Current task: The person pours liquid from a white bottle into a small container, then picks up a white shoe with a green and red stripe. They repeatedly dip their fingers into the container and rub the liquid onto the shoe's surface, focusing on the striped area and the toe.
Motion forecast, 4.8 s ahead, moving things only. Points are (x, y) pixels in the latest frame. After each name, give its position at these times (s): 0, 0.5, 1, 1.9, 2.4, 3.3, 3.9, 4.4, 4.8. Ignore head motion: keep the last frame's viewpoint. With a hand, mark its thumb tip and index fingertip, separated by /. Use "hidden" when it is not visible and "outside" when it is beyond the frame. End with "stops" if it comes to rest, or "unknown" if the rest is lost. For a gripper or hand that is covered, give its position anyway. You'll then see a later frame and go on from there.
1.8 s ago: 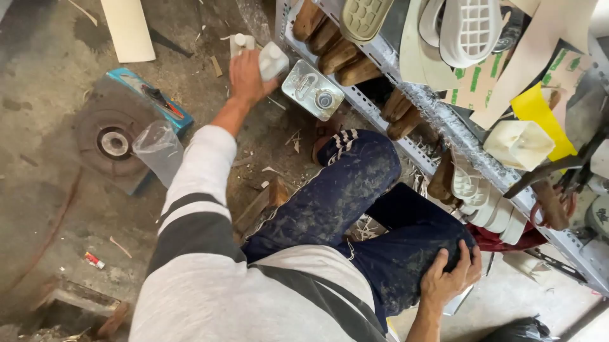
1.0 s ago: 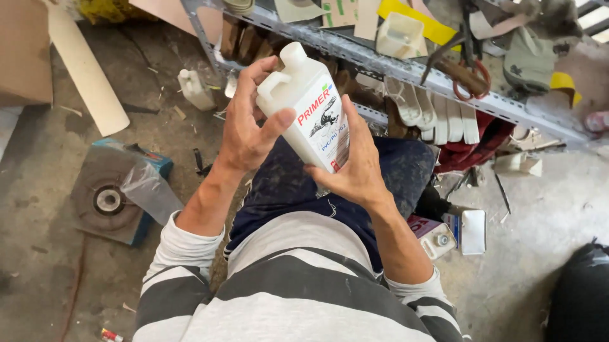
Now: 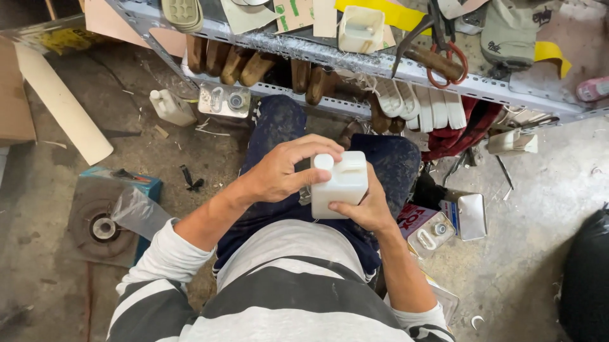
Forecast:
white plastic primer bottle: (340, 183) (343, 173) (361, 147) (373, 95) (372, 93) (404, 37) (407, 34) stops
small white bottle cap: (324, 162) (329, 146) (343, 114) (353, 44) (325, 32) (337, 104) (336, 103) (334, 98) (335, 98)
left hand: (331, 174)/(340, 157) (326, 157)/(331, 124) (351, 125)/(355, 98) (349, 54)/(359, 21) (346, 34)/(335, 14) (344, 107)/(341, 98) (344, 105)/(342, 96) (343, 100)/(340, 87) (342, 101)/(338, 89)
right hand: (327, 206)/(350, 159) (330, 193)/(362, 156) (348, 168)/(384, 133) (356, 115)/(396, 78) (357, 114)/(398, 78) (400, 62)/(427, 13) (407, 61)/(429, 10) stops

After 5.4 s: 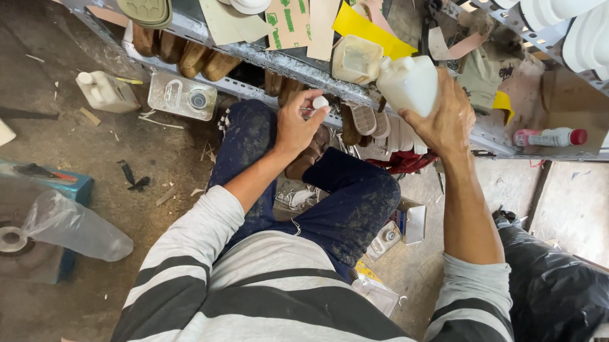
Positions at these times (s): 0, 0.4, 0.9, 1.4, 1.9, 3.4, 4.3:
white plastic primer bottle: (409, 85) (413, 92) (387, 162) (383, 208) (373, 224) (401, 270) (357, 210)
small white bottle cap: (320, 103) (333, 58) (387, 140) (384, 203) (380, 226) (396, 261) hidden
left hand: (325, 107)/(322, 94) (339, 66)/(335, 46) (397, 156)/(398, 128) (389, 217)/(398, 191) (380, 240)/(392, 199) (432, 289)/(452, 243) (279, 216)/(255, 184)
right hand: (402, 110)/(438, 67) (395, 106)/(443, 75) (363, 179)/(411, 150) (360, 220)/(412, 194) (352, 238)/(399, 209) (402, 292)/(428, 257) (347, 211)/(359, 208)

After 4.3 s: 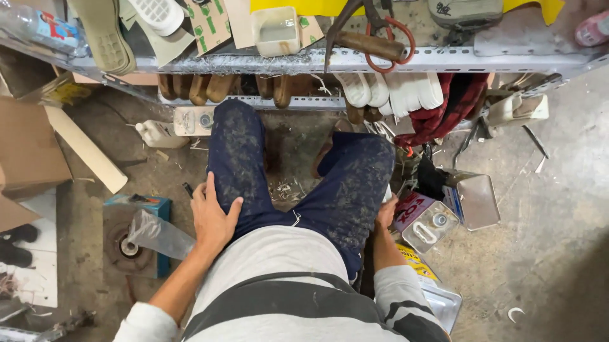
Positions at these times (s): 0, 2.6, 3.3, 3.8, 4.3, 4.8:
white plastic primer bottle: (387, 195) hidden (294, 196) stops
small square plastic container: (276, 31) (276, 31) (261, 78) (270, 164) (254, 169) (243, 165)
white shoe with green and red stripe: hidden hidden (125, 187) (150, 202) (171, 197) (174, 211)
left hand: (237, 200)/(207, 173) outside (92, 187)/(133, 160) (122, 206)/(156, 179) (150, 201)/(173, 175) (144, 212)/(190, 178)
right hand: (375, 197)/(393, 192) (257, 71)/(258, 35) (258, 97)/(257, 53) (276, 180)/(266, 147) (259, 189)/(253, 150) (259, 192)/(258, 161)

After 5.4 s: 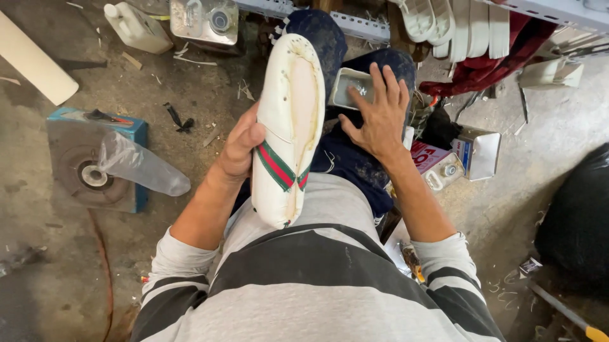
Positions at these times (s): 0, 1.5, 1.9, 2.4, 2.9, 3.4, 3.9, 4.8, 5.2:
white shoe with green and red stripe: (287, 131) (325, 184) (319, 182) (305, 168) (280, 129) (295, 139) (316, 168) (316, 174) (311, 156)
left hand: (263, 129)/(294, 90) (325, 217)/(341, 134) (322, 205)/(336, 125) (310, 180)/(318, 108) (275, 130)/(276, 73) (286, 130)/(290, 71) (312, 160)/(327, 101) (316, 170)/(332, 111) (302, 139)/(310, 84)
right hand: (339, 113)/(349, 89) (397, 193)/(391, 134) (377, 190)/(373, 138) (345, 212)/(338, 185) (338, 112)/(349, 85) (376, 139)/(374, 120) (356, 181)/(353, 130) (375, 181)/(363, 128) (343, 207)/(325, 162)

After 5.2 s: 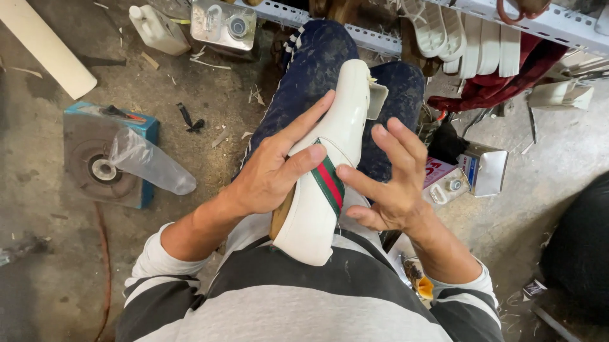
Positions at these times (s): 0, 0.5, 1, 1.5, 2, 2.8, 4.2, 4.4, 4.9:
white shoe with green and red stripe: (326, 163) (314, 150) (301, 145) (294, 137) (329, 151) (321, 155) (316, 150) (306, 140) (297, 122)
left hand: (320, 147)/(329, 95) (302, 130)/(309, 82) (286, 122)/(292, 79) (278, 116)/(283, 73) (321, 136)/(330, 85) (313, 133)/(324, 86) (305, 134)/(311, 86) (289, 123)/(301, 100) (281, 120)/(279, 80)
right hand: (354, 215)/(339, 170) (359, 206)/(341, 156) (375, 138)/(390, 109) (360, 118)/(372, 100) (370, 216)/(363, 171) (343, 222)/(339, 168) (341, 216)/(331, 166) (388, 197)/(357, 163) (351, 122)/(362, 98)

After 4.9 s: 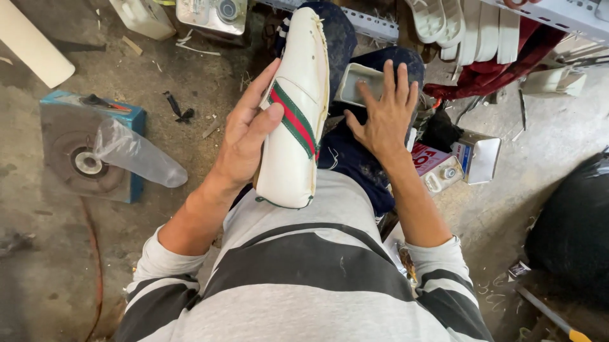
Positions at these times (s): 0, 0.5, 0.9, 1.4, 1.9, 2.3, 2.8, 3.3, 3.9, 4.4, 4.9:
white shoe with green and red stripe: (295, 110) (319, 107) (335, 113) (334, 116) (336, 122) (333, 122) (324, 121) (307, 109) (314, 98) (343, 107) (339, 113)
left hand: (279, 109)/(275, 65) (309, 109)/(304, 54) (325, 121)/(322, 62) (329, 120)/(325, 63) (324, 124)/(327, 70) (320, 125)/(323, 71) (303, 114)/(313, 69) (296, 106)/(288, 57) (306, 95)/(299, 41) (340, 102)/(336, 46) (340, 108)/(336, 59)
right hand: (347, 110)/(359, 84) (367, 193)/(368, 157) (353, 214)/(339, 162) (351, 233)/(332, 192) (384, 208)/(372, 156) (360, 223)/(340, 176) (368, 234)/(344, 183) (348, 111)/(363, 76) (356, 113)/(373, 94) (351, 230)/(346, 186) (348, 234)/(341, 200)

